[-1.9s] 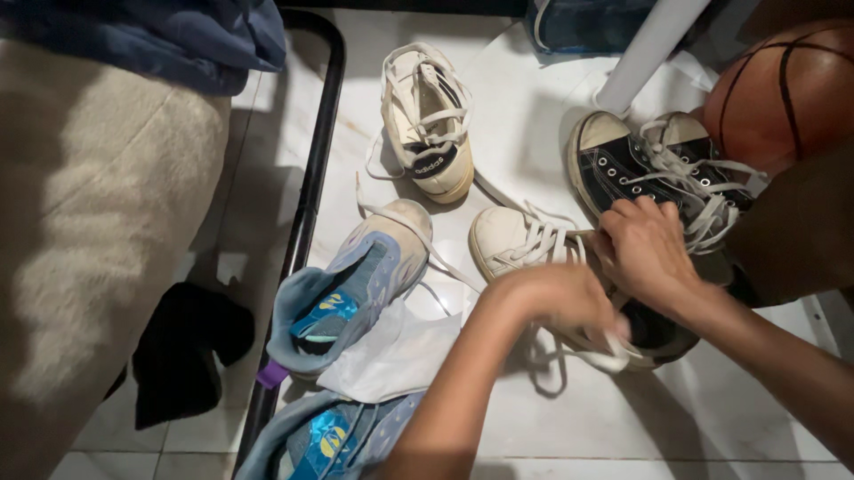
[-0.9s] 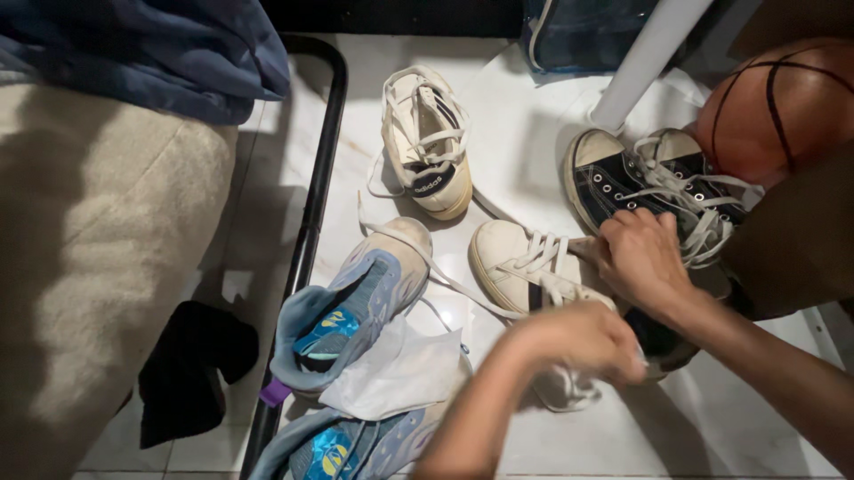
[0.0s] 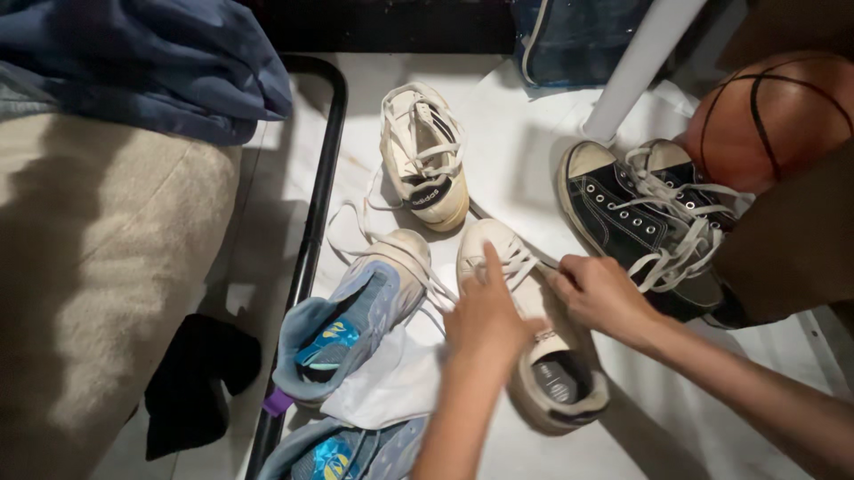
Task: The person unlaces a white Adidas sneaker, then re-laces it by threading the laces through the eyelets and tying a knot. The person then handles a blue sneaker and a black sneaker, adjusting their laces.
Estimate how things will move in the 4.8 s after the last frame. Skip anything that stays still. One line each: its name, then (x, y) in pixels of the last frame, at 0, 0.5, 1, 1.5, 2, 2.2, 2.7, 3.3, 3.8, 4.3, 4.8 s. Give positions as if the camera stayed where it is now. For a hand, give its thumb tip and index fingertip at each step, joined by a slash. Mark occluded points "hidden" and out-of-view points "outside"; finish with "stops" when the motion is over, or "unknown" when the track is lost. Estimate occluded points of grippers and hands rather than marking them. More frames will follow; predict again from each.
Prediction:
white Adidas sneaker: (531, 327) (520, 323) (517, 326) (521, 308) (519, 278) (526, 278) (521, 282) (524, 286) (522, 287) (528, 282) (531, 285)
white shoelace: (487, 273) (485, 273) (482, 279) (498, 258) (533, 225) (535, 229) (515, 232) (561, 223) (543, 228) (541, 221) (533, 229)
left hand: (548, 325)/(480, 233) (521, 330)/(492, 318) (503, 327)/(488, 297) (504, 319)/(494, 286) (465, 262)/(463, 255) (487, 263)/(481, 261) (504, 265)/(498, 256) (494, 257)/(488, 255) (496, 260)/(492, 255) (502, 257)/(496, 251) (505, 249)/(505, 247)
right hand: (552, 277)/(560, 286) (532, 301)/(523, 278) (510, 300)/(505, 286) (521, 283)/(511, 273) (599, 225)/(596, 240) (606, 227)/(594, 211) (524, 244)/(521, 234) (690, 167)/(712, 181) (513, 244)/(515, 237) (609, 165)/(614, 175) (539, 246)/(530, 234)

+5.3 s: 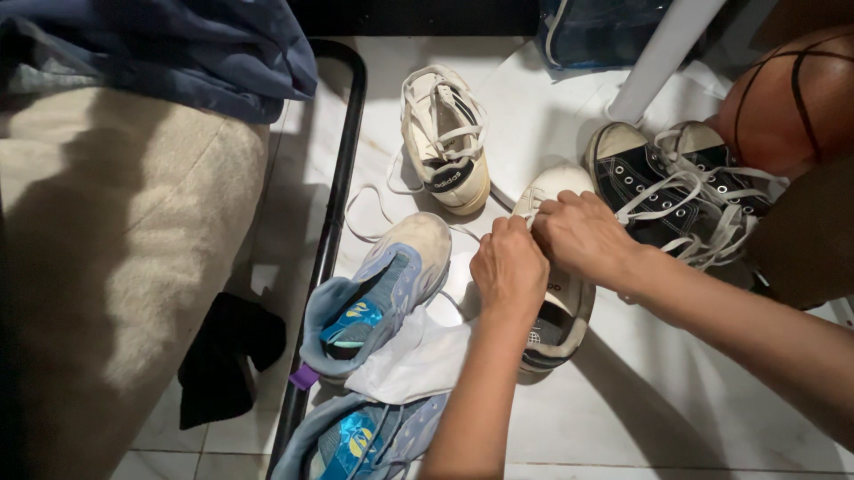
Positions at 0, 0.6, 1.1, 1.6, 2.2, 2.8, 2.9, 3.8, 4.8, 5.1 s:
white Adidas sneaker: (552, 269) (555, 277) (555, 278) (542, 280) (553, 288) (542, 284) (548, 292) (532, 252) (545, 253) (553, 252)
white shoelace: (550, 213) (576, 209) (565, 212) (552, 213) (548, 217) (517, 215) (521, 217) (520, 186) (526, 208) (518, 210)
left hand: (525, 233)/(523, 231) (524, 242)/(516, 241) (567, 239)/(571, 221) (555, 236)/(559, 229) (543, 248)/(536, 212) (551, 223)/(546, 232) (557, 228)/(551, 238) (549, 212)/(542, 195) (519, 257)/(502, 260) (547, 194)/(540, 182)
right hand: (550, 238)/(550, 236) (618, 145)/(631, 119) (576, 257)/(598, 264) (574, 237)/(589, 259) (566, 235)/(580, 243) (566, 236)/(579, 238) (562, 241)/(584, 244) (554, 211)/(569, 216) (564, 196)/(572, 205) (562, 194)/(574, 206)

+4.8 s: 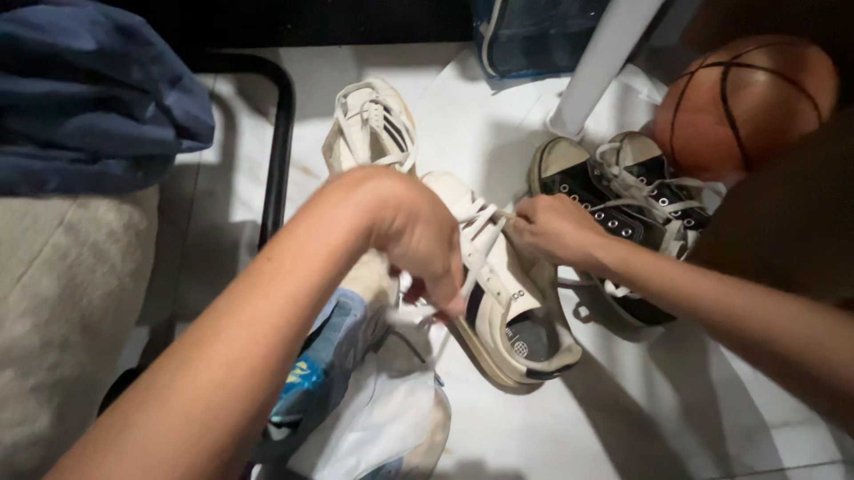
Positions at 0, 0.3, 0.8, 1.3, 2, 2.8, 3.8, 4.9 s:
white Adidas sneaker: (499, 283) (507, 284) (492, 286) (483, 281) (472, 288) (479, 278) (489, 275) (489, 282)
white shoelace: (470, 253) (467, 244) (459, 250) (475, 264) (443, 286) (443, 228) (480, 216) (493, 219)
left hand: (465, 312)/(450, 310) (495, 226)/(487, 212) (499, 252)/(500, 249) (491, 270)/(464, 250) (492, 263)/(490, 272) (478, 271)/(446, 251) (454, 250)/(454, 254) (450, 253)/(452, 258)
right hand: (514, 222)/(523, 230) (512, 222)/(525, 231) (514, 220)/(525, 234) (506, 219)/(517, 234) (504, 227)/(511, 242) (478, 256)/(465, 222) (517, 209)/(525, 215) (578, 194)/(582, 208)

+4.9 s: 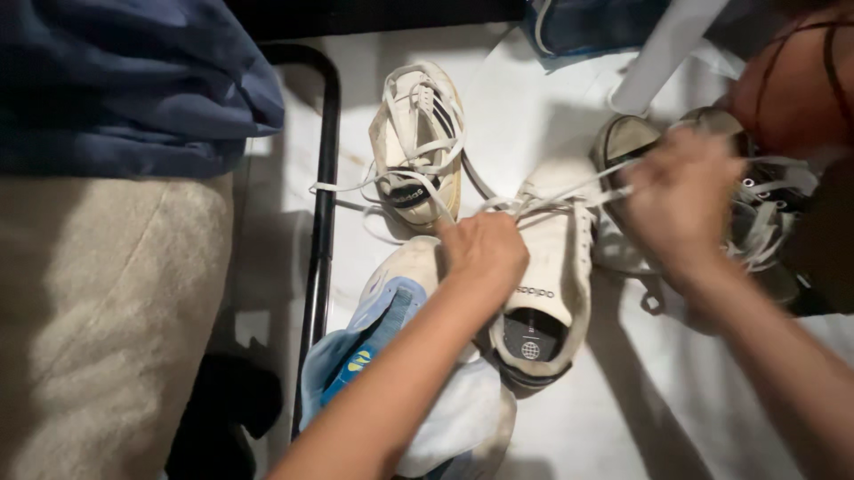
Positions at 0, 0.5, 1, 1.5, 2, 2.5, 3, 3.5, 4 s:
white Adidas sneaker: (544, 269) (541, 273) (540, 274) (528, 270) (531, 276) (582, 271) (567, 287) (562, 294) (559, 297)
white shoelace: (547, 204) (536, 208) (544, 203) (546, 201) (549, 207) (561, 202) (528, 234) (524, 241) (510, 246)
left hand: (504, 239)/(504, 244) (507, 240)/(500, 250) (502, 236)/(497, 247) (491, 238)/(483, 247) (520, 226)/(537, 214) (564, 248)/(565, 252) (544, 240)/(524, 230) (549, 288)/(552, 287) (536, 231)/(517, 224)
right hand: (644, 175)/(647, 190) (557, 233)/(549, 208) (596, 186)/(597, 190) (646, 162)/(642, 150) (557, 229)/(563, 228) (609, 201)/(602, 193) (567, 228)/(566, 230) (566, 222)/(568, 228) (549, 226)/(558, 229)

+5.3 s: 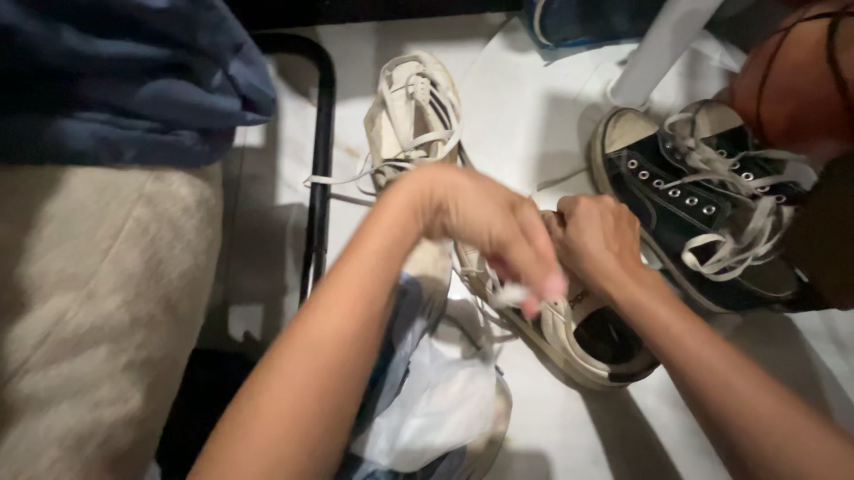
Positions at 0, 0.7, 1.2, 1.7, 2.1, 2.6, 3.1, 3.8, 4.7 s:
white Adidas sneaker: (558, 296) (555, 293) (552, 292) (548, 292) (551, 292) (551, 292) (552, 295) (558, 271) (566, 276)
white shoelace: (500, 287) (509, 296) (539, 271) (528, 272) (468, 240) (474, 254) (484, 251) (532, 188) (530, 196)
left hand: (556, 287)/(532, 299) (564, 307)/(562, 315) (546, 236)/(519, 230) (526, 245)/(523, 248) (415, 90)/(406, 79) (572, 332)/(523, 300) (568, 311)/(538, 300) (550, 218)/(548, 225) (538, 237)/(540, 235)
right hand: (548, 216)/(563, 226) (550, 220)/(561, 220) (539, 219)/(558, 227) (543, 215)/(561, 224) (547, 218)/(562, 222) (521, 251)/(509, 237) (518, 242)/(522, 234) (579, 205)/(583, 197) (566, 206)/(569, 201)

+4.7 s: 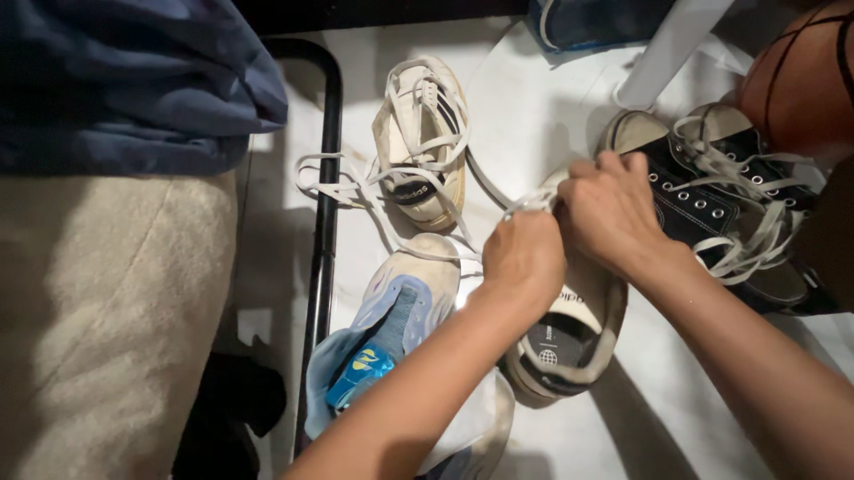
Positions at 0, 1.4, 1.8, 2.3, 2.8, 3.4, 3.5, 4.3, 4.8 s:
white Adidas sneaker: (567, 283) (554, 292) (559, 288) (550, 288) (561, 287) (560, 288) (564, 287) (559, 287) (589, 299)
white shoelace: (531, 203) (543, 212) (605, 219) (573, 220) (601, 224) (571, 218) (573, 217) (598, 223) (585, 224)
left hand: (539, 243)/(542, 242) (537, 229)/(537, 233) (535, 230)/(535, 233) (543, 231)/(535, 234) (540, 233)/(540, 235) (549, 226)/(546, 232) (549, 228)/(547, 233) (580, 231)/(588, 203) (570, 228)/(571, 227)
right hand: (568, 213)/(570, 208) (568, 239)/(571, 235) (778, 231)/(773, 232) (556, 230)/(562, 232) (671, 224)/(662, 231) (573, 223)/(578, 225) (580, 223)/(584, 226) (594, 243)/(620, 259) (621, 221)/(637, 247)

